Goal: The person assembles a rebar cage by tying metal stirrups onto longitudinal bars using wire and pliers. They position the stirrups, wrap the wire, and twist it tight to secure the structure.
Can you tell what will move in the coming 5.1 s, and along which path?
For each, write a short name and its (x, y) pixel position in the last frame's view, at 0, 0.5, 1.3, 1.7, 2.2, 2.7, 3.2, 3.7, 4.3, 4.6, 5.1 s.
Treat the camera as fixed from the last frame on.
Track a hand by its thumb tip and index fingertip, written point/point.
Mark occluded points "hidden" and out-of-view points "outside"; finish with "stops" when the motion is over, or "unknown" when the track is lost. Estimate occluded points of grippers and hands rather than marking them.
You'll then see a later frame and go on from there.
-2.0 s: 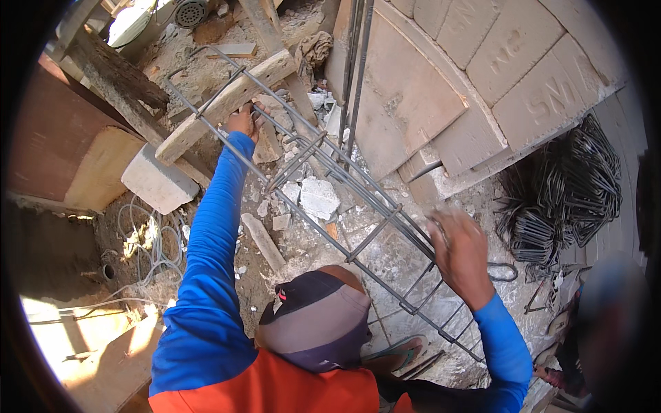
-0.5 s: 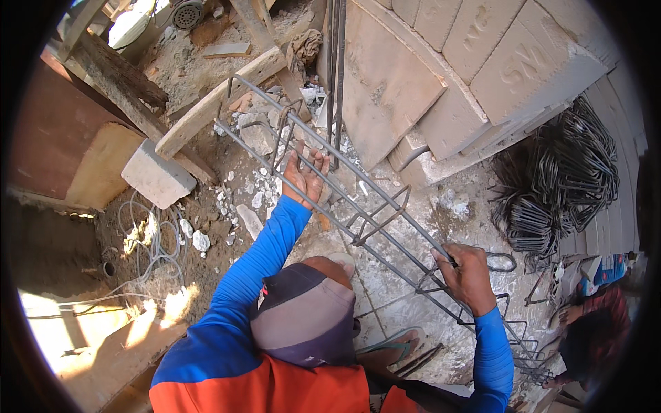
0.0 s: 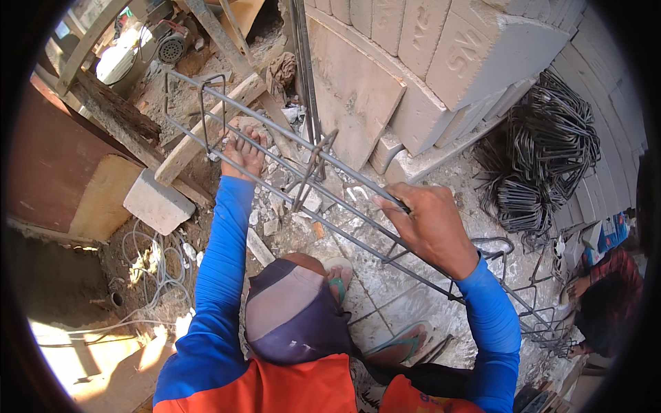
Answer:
long steel rebar cage: (387, 225) (357, 200) (384, 221) (399, 259) (426, 277) (435, 283) (480, 304) stops
short thin tie wire: hidden hidden (385, 140) (575, 281) (493, 323) (494, 326) (486, 349) (465, 343) (453, 342) (448, 341) (456, 341)
left hand: (229, 138)/(245, 130) (275, 194)/(305, 194) (291, 171)/(302, 167) (243, 155)/(244, 143) (225, 130)/(224, 124) (215, 121)/(215, 123) (476, 268)/(468, 269) (456, 353)/(458, 341) (427, 357)/(438, 351) (436, 349)/(436, 345) (416, 354)/(419, 344)
right hand: (384, 204)/(391, 199) (237, 121)/(249, 123) (400, 134)/(404, 127) (580, 284)/(578, 284) (492, 323)/(498, 320) (496, 322)/(495, 323) (492, 350)/(490, 343) (473, 344)/(473, 337) (478, 349)/(467, 344) (469, 345)/(466, 342) (481, 337)/(489, 333)

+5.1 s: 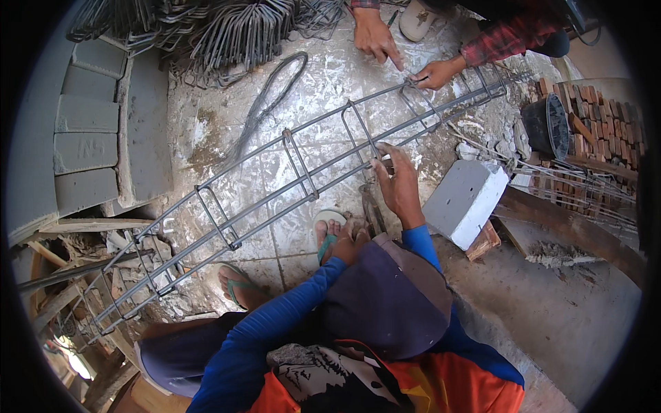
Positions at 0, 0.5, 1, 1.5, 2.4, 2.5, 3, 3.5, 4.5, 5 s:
long steel rebar cage: (299, 166) (299, 166) (301, 163) (298, 165) (282, 178) (283, 177) (302, 159) (301, 161) (295, 165) (304, 159)
short thin tie wire: (366, 190) (371, 180) (372, 168) (381, 155) (385, 144) (393, 145) (390, 154) (392, 159) (377, 154) (395, 160)
left hand: (363, 233)/(357, 220) (362, 204)/(361, 200) (366, 177)/(364, 169) (380, 169)/(379, 162) (389, 167)/(383, 161) (392, 162)/(384, 161) (388, 156)/(384, 153) (384, 160)/(379, 159) (365, 158)/(371, 158) (388, 159)/(381, 154)
right hand: (376, 162)/(380, 146) (389, 157)/(391, 143) (374, 154)/(378, 134) (386, 147)/(392, 131) (386, 131)/(380, 122) (391, 131)/(384, 123) (409, 152)/(403, 143) (407, 160)/(399, 151) (373, 166)/(384, 136) (410, 159)/(406, 150)

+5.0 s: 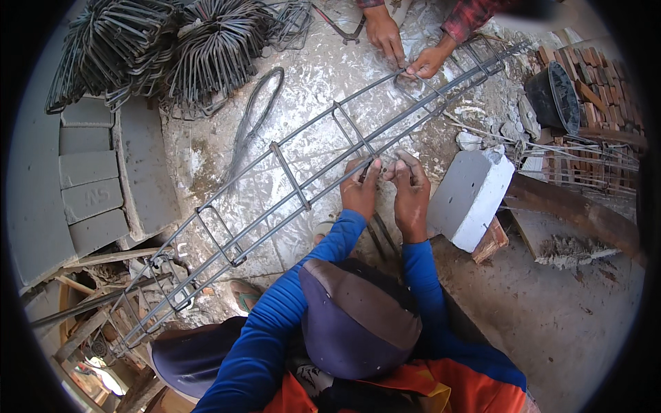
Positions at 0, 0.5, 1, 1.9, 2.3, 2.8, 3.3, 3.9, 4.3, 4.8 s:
long steel rebar cage: (290, 178) (293, 176) (294, 176) (292, 177) (294, 178) (296, 175) (289, 187) (281, 194) (279, 197) (289, 181)
short thin tie wire: (385, 165) (381, 163) (371, 161) (378, 156) (386, 163) hidden hidden hidden hidden hidden
left hand: (379, 165)/(373, 160) (376, 162)/(370, 160) (364, 163)/(373, 162) (377, 163)/(377, 157) (382, 164)/(374, 156) (382, 191)/(371, 177) (310, 189)/(296, 156) (316, 188)/(296, 151) (307, 175)/(291, 157) (289, 133)/(283, 129)
right hand: (399, 163)/(396, 153) (404, 160)/(398, 151) (376, 217)/(393, 199) (380, 163)/(381, 150) (404, 164)/(402, 156) (412, 170)/(408, 161) (378, 150)/(384, 135) (382, 143)/(389, 127) (380, 145)/(387, 131) (394, 158)/(400, 147)

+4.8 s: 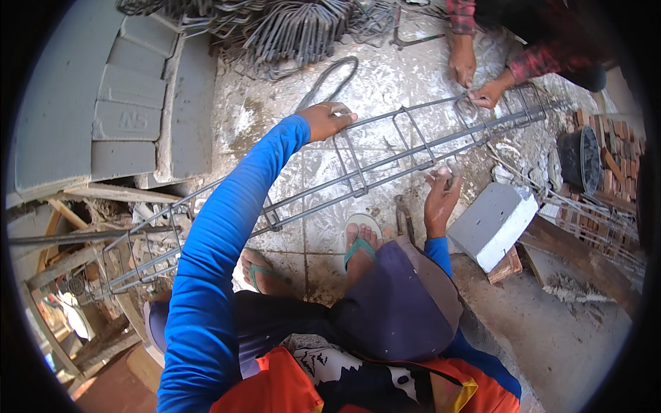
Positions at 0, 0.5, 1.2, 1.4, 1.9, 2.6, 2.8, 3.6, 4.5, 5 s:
long steel rebar cage: (341, 165) (342, 167) (361, 175) (361, 179) (358, 175) (363, 182) (362, 180) (361, 180) (355, 178) (341, 176)
rusty pliers with orange-marked handle: (404, 219) (405, 223) (383, 116) (375, 119) (374, 93) (421, 114) (385, 139) (384, 115) (436, 149) (448, 167)
left hand: (359, 120)/(347, 115) (382, 126)/(375, 127) (393, 133)/(401, 131) (388, 139)/(398, 135) (376, 132)/(383, 140) (377, 132)/(381, 141) (380, 126)/(383, 139) (379, 127)/(376, 133) (375, 124)/(384, 123) (412, 112)/(404, 112)
right hand: (440, 171)/(446, 163) (401, 241)/(418, 226) (426, 143)/(423, 121) (428, 145)/(414, 120) (428, 135)/(415, 104) (461, 144)/(444, 116) (440, 159)/(412, 144) (441, 131)/(408, 114) (450, 174)/(459, 156) (438, 191)/(445, 180)

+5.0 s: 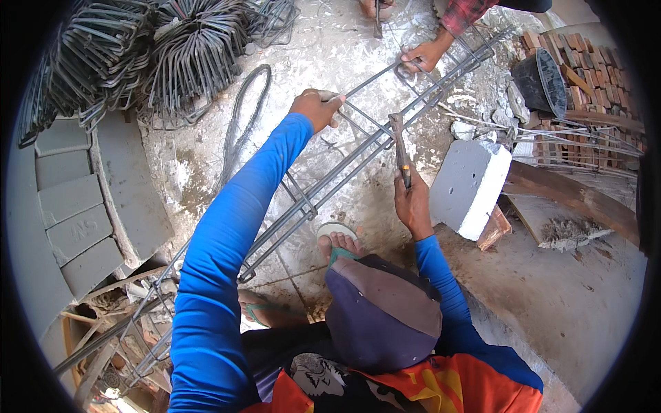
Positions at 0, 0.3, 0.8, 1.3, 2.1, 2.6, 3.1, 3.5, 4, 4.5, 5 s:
long steel rebar cage: (297, 186) (287, 188) (287, 186) (298, 180) (294, 172) stops
rusty pliers with orange-marked handle: (401, 151) (398, 155) (394, 160) (385, 199) (392, 224) stops
short thin tie wire: hidden hidden hidden hidden (343, 157) (385, 185) hidden hidden hidden (375, 170) (378, 155)
left hand: (344, 100)/(337, 101) (342, 101)/(329, 100) (288, 155)/(270, 156) (294, 154)/(280, 151) (379, 209)/(384, 198) (381, 205)/(379, 194) (378, 207)/(371, 201) (388, 190)/(382, 179) (398, 184)/(388, 164) (377, 182)/(371, 169) (369, 169)/(364, 160)
right hand: (399, 174)/(404, 159) (393, 173)/(396, 162) (388, 180)/(387, 174) (389, 221)/(402, 201) (346, 167)/(350, 152) (389, 174)/(387, 163) (393, 139)/(396, 126) (393, 137)/(394, 125) (398, 135)/(398, 124) (390, 141)/(387, 131) (393, 148)/(389, 136)

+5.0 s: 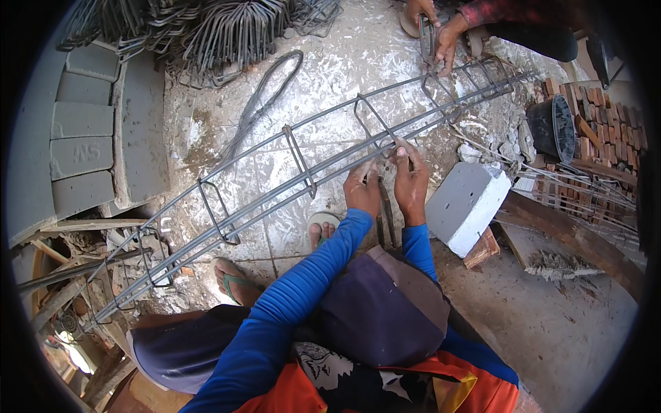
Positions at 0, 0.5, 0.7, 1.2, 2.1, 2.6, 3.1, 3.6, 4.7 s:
short thin tie wire: (385, 155) (383, 148) (384, 146) (400, 147) (410, 146) (403, 155) (408, 146) (413, 142) (406, 134)
left hand: (374, 166)/(371, 158) (375, 151)/(374, 143) (381, 152)/(379, 143) (392, 153)/(390, 153) (402, 148)/(394, 155) (399, 150)/(394, 154) (402, 147)/(395, 150) stops
right hand: (400, 151)/(399, 140) (385, 146)/(394, 128) (383, 144)/(391, 128) (418, 144)/(413, 137) (425, 144)/(424, 138) (409, 151)/(402, 147) (418, 140)/(410, 136) (417, 133)/(434, 132) (402, 132)/(413, 129)

